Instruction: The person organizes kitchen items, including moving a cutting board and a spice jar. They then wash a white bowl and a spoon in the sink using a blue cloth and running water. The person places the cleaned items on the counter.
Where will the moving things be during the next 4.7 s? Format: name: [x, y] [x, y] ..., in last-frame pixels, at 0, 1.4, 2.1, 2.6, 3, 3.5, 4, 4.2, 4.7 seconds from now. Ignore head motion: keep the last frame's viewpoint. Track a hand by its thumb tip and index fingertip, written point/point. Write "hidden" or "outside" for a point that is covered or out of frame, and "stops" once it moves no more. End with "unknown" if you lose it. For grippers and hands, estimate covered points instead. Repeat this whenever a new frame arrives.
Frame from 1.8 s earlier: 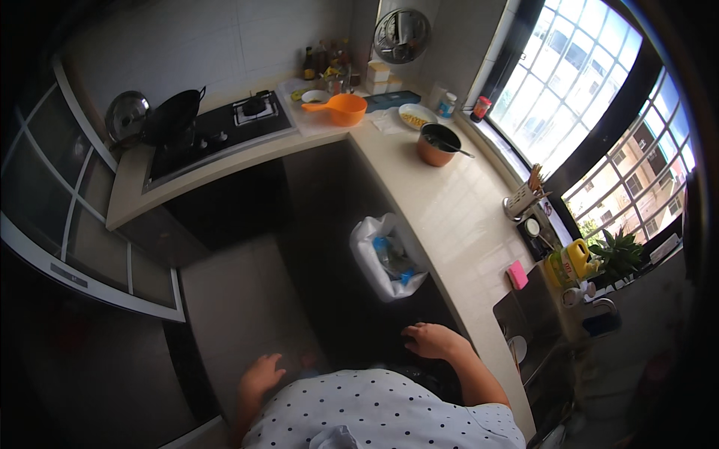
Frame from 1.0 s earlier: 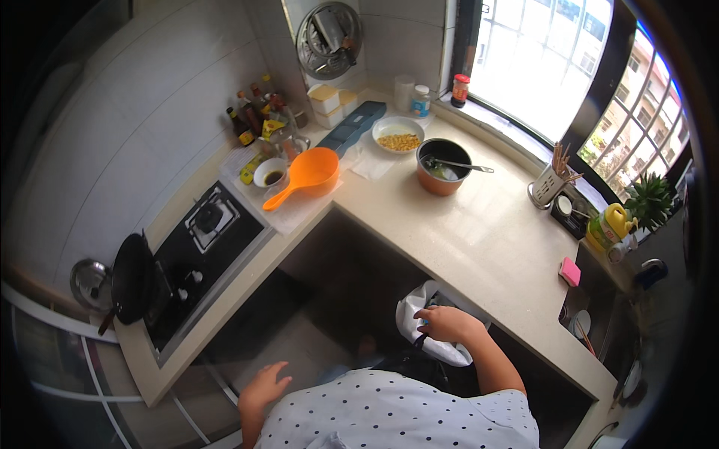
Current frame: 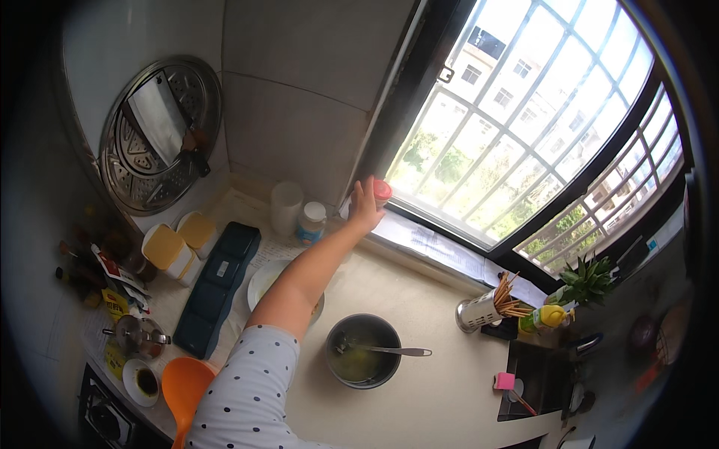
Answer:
spice jar with red lid: [380, 194] [232, 199] [234, 201] [252, 211] stops
left hand: [368, 213]/[353, 176] [242, 196]/[225, 180] [231, 194]/[222, 178] [272, 185]/[282, 172] [383, 446]/[390, 435] outside outside outside outside

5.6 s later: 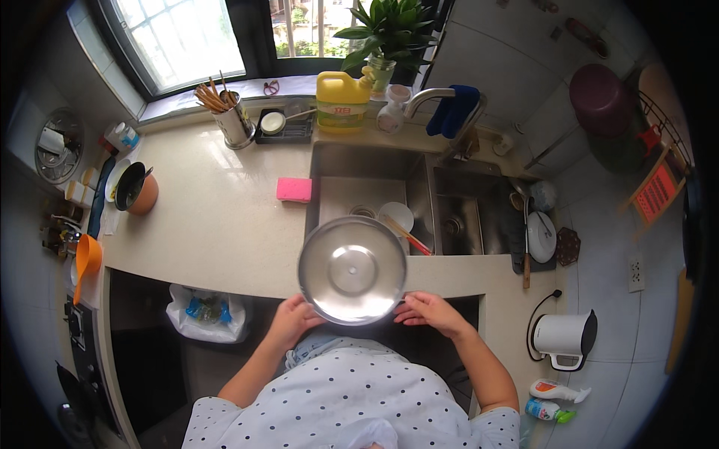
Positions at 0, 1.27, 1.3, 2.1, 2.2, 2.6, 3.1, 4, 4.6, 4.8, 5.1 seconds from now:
stainless steel plate: [352, 271] [229, 190] stops
gold spoon with blue handle: hidden hidden hidden [524, 236] [500, 240] [423, 234] [456, 225] hidden hidden hidden hidden
steel spoon: [544, 222] [544, 222] [544, 222] [544, 222] [544, 222] [539, 223] [505, 201] [358, 216] [203, 55] [221, 72] [224, 75]
left hand: [309, 302]/[315, 294] [287, 246]/[282, 238] [296, 246]/[291, 238] [490, 228]/[495, 238] [490, 221]/[497, 228] [423, 221]/[428, 219] [456, 208]/[456, 204] [344, 203]/[340, 192] [183, 58]/[184, 52] [212, 60]/[213, 58] [229, 84]/[231, 83]
right hand: [411, 297]/[402, 302] [516, 261]/[520, 261] [516, 255]/[520, 255] [526, 248]/[526, 237] [510, 251]/[512, 237] [541, 233]/[544, 231] [522, 223]/[522, 211] [374, 238]/[372, 248] [370, 213]/[368, 210] [385, 222]/[382, 220] [395, 230]/[392, 229]

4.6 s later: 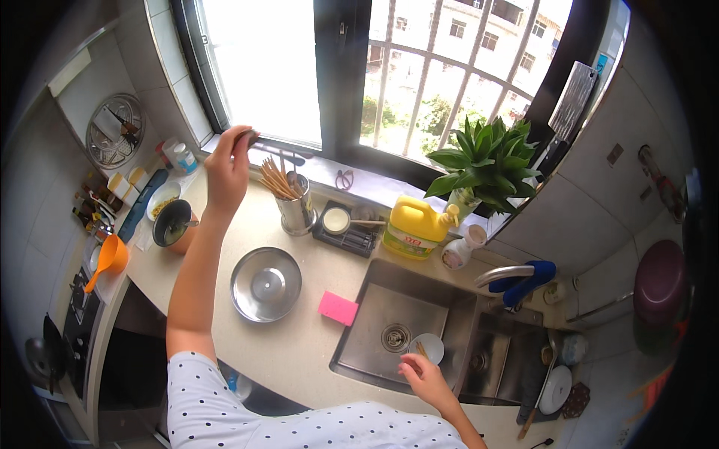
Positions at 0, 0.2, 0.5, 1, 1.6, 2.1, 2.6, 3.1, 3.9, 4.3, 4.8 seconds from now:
steel spoon: [273, 152] [294, 160] [297, 162] [302, 166] [295, 164] [307, 178] hidden hidden hidden hidden hidden
metal spatula with wooden handle: [543, 387] [543, 387] [543, 387] [543, 387] [543, 387] [543, 387] [543, 387] [543, 387] [538, 383] [545, 386] [523, 416]
left hand: [249, 142]/[253, 133] [288, 138]/[289, 135] [301, 166]/[304, 164] [269, 190]/[266, 185] [309, 196]/[276, 187] [307, 202]/[272, 193] [290, 196]/[283, 186] [274, 193]/[275, 190] [364, 351]/[367, 340] [389, 379]/[391, 371] [412, 388]/[414, 382]
right hand: [404, 367]/[403, 359] [415, 375]/[412, 369] [421, 383]/[419, 378] [415, 388]/[414, 382] [418, 390]/[417, 385] [411, 387]/[410, 382] [409, 390]/[408, 386] [407, 392]/[406, 388] [522, 412]/[525, 412] [527, 411]/[531, 412] outside

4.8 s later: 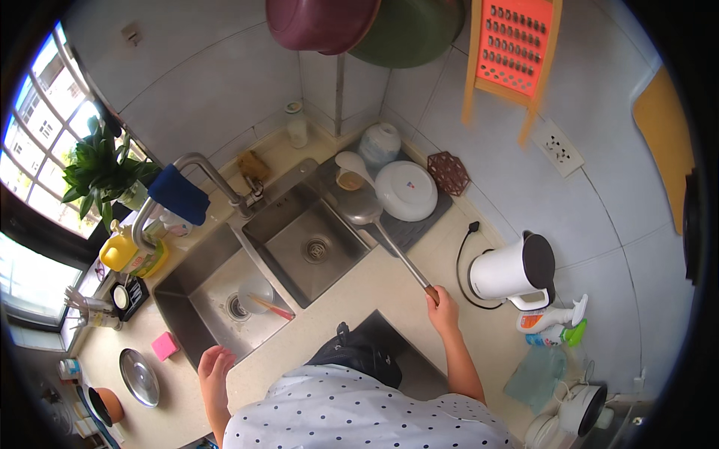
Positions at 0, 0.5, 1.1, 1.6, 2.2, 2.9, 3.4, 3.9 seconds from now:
metal spatula with wooden handle: [394, 248] [416, 265] [426, 283] stops
white ceramic dish: [406, 190] [406, 190] [406, 190] [406, 190] [408, 186] [424, 164] [328, 245] [217, 357]
left hand: [222, 354]/[222, 347] [220, 338]/[221, 330] [241, 343]/[243, 337] [255, 350]/[256, 344] [251, 358]/[251, 352] [263, 359]/[263, 350] [246, 318]/[273, 318] [207, 346]/[226, 336]
right hand: [428, 295]/[435, 288] [437, 303]/[442, 296] [449, 329]/[456, 323] [433, 237]/[434, 220] [405, 205]/[400, 184] [449, 173]/[442, 151] [383, 240]/[357, 230] [223, 350]/[199, 357]

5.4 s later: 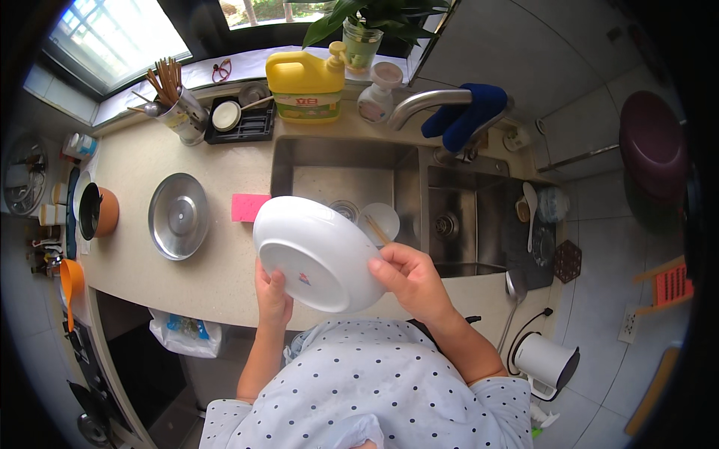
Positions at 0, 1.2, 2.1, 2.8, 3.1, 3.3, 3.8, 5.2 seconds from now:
white ceramic dish: [318, 255] [312, 268] [319, 275] [324, 312] [341, 336] [339, 338] [350, 297] [305, 237]
blue cloth: [465, 116] [465, 116] [465, 116] [465, 116] [465, 116] [465, 116] [465, 116] [564, 185]
left hand: [276, 272]/[277, 243] [269, 283]/[261, 241] [272, 287]/[259, 240] [264, 302]/[235, 303] [280, 332]/[246, 351] [277, 332]/[247, 344] [307, 306]/[287, 260] [265, 271]/[271, 240]
right hand: [371, 263]/[363, 266] [373, 280]/[364, 290] [385, 284]/[367, 286] [410, 314]/[398, 308] [450, 354]/[439, 348] [451, 362]/[441, 353] [437, 309]/[418, 289] [560, 199]/[568, 172]

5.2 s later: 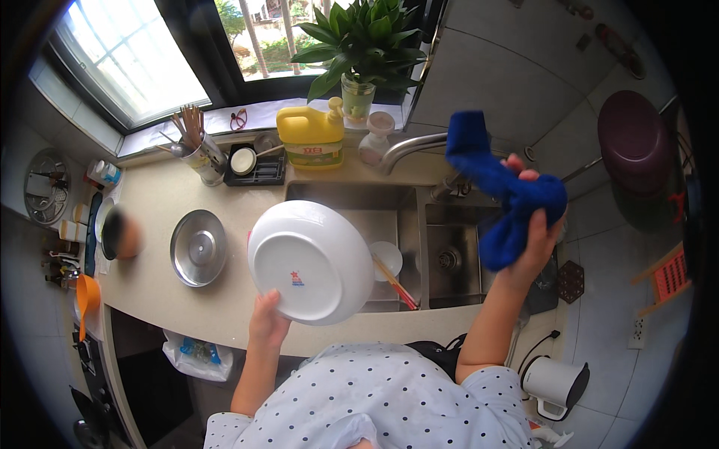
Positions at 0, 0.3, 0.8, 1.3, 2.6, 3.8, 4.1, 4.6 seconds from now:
white ceramic dish: [309, 263] [313, 260] [313, 271] [273, 255] [307, 235] [275, 290] [292, 283] [338, 322]
blue cloth: [511, 196] [363, 278] [373, 253] [390, 279] [376, 278] [464, 112] [466, 171] [459, 175]
left hand: [275, 292]/[282, 268] [287, 294]/[287, 267] [272, 308]/[277, 273] [233, 300]/[247, 263] [280, 268]/[279, 239] [245, 330]/[245, 291] [256, 327]/[252, 287] [298, 347]/[280, 357]
right hand: [516, 211]/[524, 186] [371, 280]/[372, 268] [365, 260]/[365, 234] [386, 283]/[390, 268] [382, 266]/[400, 265] [499, 101]/[492, 87] [474, 181]/[478, 171] [407, 313]/[384, 305]

